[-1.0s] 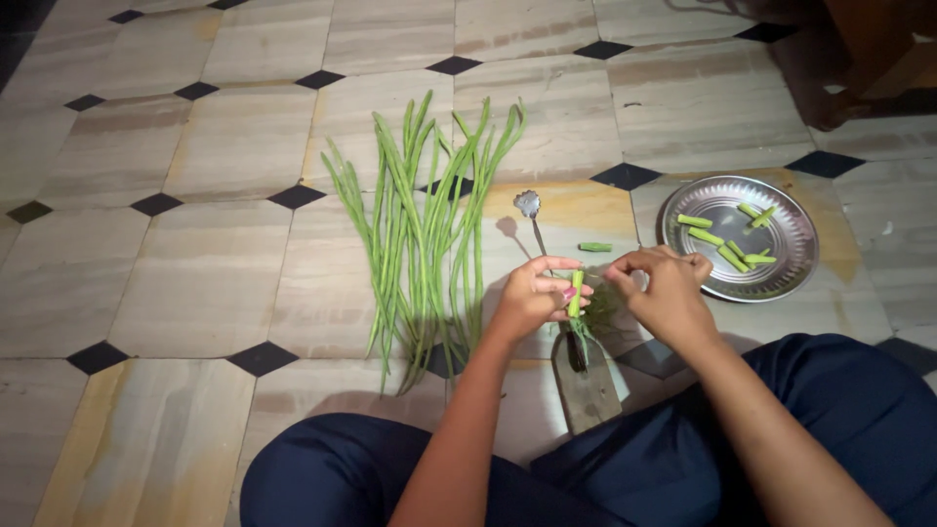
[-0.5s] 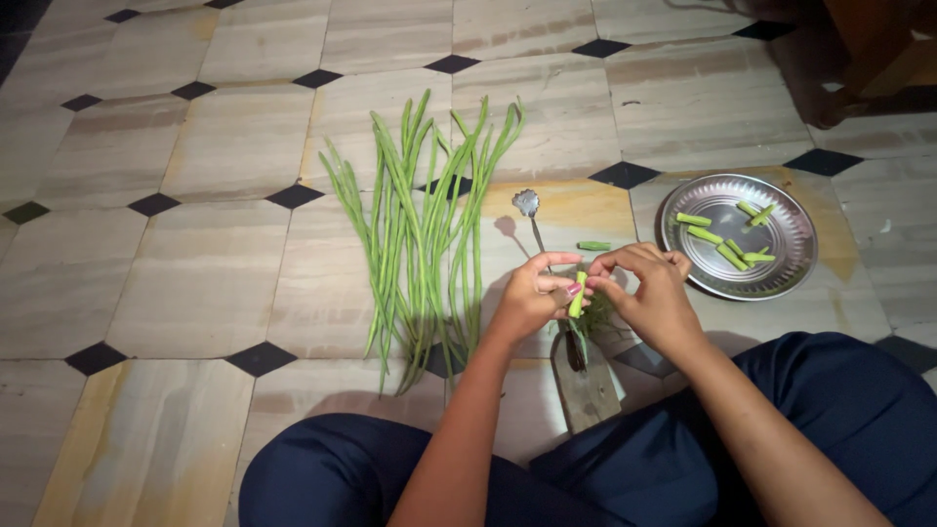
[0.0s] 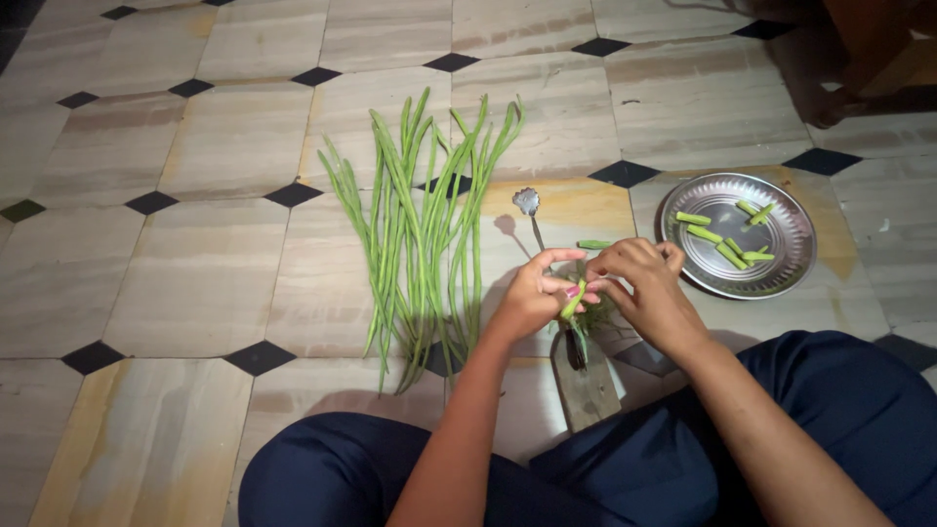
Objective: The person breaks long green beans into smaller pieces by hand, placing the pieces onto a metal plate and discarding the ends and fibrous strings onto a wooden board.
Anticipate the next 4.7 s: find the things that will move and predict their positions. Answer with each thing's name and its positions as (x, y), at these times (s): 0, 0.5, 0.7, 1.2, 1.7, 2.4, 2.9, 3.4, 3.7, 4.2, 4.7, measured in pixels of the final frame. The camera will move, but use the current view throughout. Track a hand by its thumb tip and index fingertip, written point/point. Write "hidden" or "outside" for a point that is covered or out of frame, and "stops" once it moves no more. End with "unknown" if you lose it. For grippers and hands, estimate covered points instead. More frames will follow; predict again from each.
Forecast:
short peeled light-green bean piece: (574, 300) (570, 305) (570, 304) (573, 300) (565, 291) (547, 270) (571, 287) (577, 296) (574, 302) (576, 299) (530, 273)
left hand: (575, 289)/(582, 254) (573, 297)/(580, 255) (576, 292)/(581, 254) (575, 291)/(572, 248) (563, 285)/(544, 250) (539, 266)/(525, 235) (568, 280)/(556, 241) (577, 288)/(565, 246) (576, 293)/(565, 249) (575, 292)/(558, 259) (523, 269)/(496, 251)
right hand: (594, 288)/(593, 275) (594, 298)/(585, 283) (596, 297)/(589, 285) (603, 294)/(593, 282) (589, 307)/(582, 294) (620, 287)/(615, 282) (591, 280)/(595, 268) (591, 284)/(595, 275) (590, 292)/(594, 282) (583, 289)/(590, 279) (572, 313)/(578, 302)

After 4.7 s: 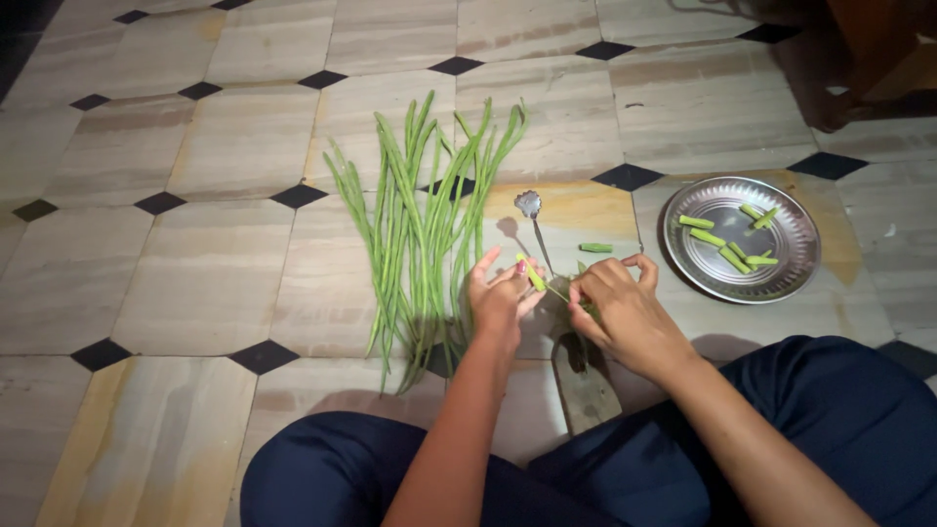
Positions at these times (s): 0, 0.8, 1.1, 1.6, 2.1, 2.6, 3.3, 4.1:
short peeled light-green bean piece: (531, 274) (554, 270) (562, 273) (564, 277) (573, 285) (578, 302) (573, 299) (698, 249)
left hand: (525, 270)/(498, 251) (550, 271)/(529, 240) (562, 275)/(539, 244) (561, 283)/(540, 245) (570, 285)/(543, 241) (573, 299)/(554, 250) (566, 296)/(547, 250) (548, 291)/(533, 268)
right hand: (572, 314)/(578, 303) (589, 294)/(590, 286) (583, 297)/(582, 286) (582, 301)/(585, 289) (583, 297)/(587, 284) (620, 268)/(623, 269) (586, 291)/(583, 279) (684, 275)/(690, 234)

